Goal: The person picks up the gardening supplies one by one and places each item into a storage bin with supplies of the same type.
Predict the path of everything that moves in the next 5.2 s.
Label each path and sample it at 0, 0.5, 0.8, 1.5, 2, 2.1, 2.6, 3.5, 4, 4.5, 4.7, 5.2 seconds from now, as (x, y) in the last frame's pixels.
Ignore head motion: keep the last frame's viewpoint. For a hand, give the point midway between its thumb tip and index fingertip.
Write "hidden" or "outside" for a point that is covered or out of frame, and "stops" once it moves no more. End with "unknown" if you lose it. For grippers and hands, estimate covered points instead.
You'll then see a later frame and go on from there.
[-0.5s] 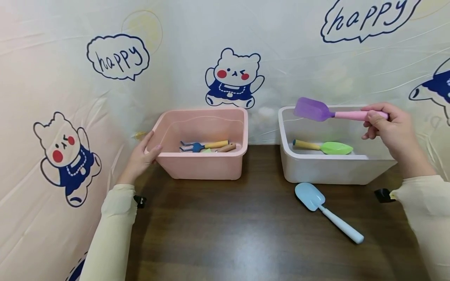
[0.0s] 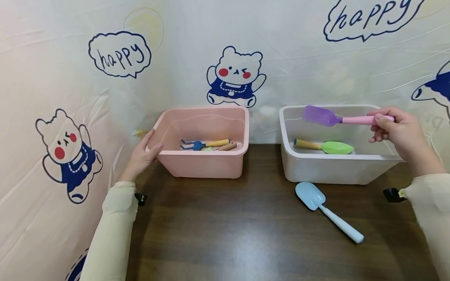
purple shovel with pink handle: (341, 120) (339, 126) (337, 125) (342, 135) (333, 147) (333, 150) (353, 154) stops
light blue shovel: (324, 209) (324, 209) (324, 209) (324, 209) (324, 209) (324, 209) (324, 209) (324, 209) (326, 210) (331, 208) (333, 207) (338, 206)
left hand: (150, 136) (166, 130) (251, 135) (294, 141) stops
right hand: (364, 116) (360, 121) (361, 119) (360, 127) (347, 134) (344, 135) (366, 130) (343, 221) (343, 230) (349, 216) (354, 212) (361, 209)

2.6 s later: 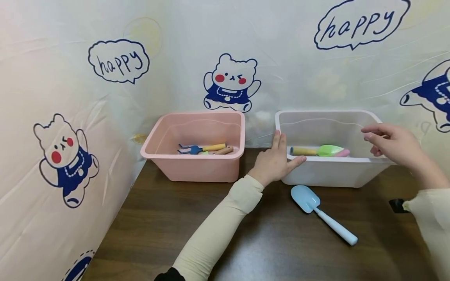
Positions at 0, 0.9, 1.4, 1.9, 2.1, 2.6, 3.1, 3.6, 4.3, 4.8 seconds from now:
light blue shovel: (319, 212) (319, 212) (320, 211) (325, 209) (327, 208) (332, 207) (338, 204) (342, 203) (351, 201) (354, 199)
right hand: (357, 133) (337, 222) (337, 230) (343, 217) (347, 213) (354, 209) (362, 208) (368, 205) (379, 202) (383, 199)

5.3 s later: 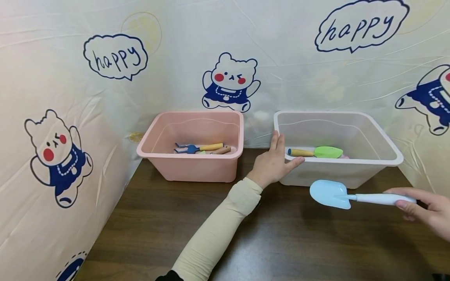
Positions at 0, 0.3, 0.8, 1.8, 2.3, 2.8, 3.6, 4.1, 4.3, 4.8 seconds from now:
light blue shovel: (356, 197) (358, 195) (359, 190) (358, 183) (356, 179) (355, 175) (352, 162) (342, 154) (338, 148) (335, 141)
right hand: (385, 197) (388, 194) (389, 189) (387, 182) (387, 178) (385, 174) (382, 165) (371, 157) (367, 152) (363, 144)

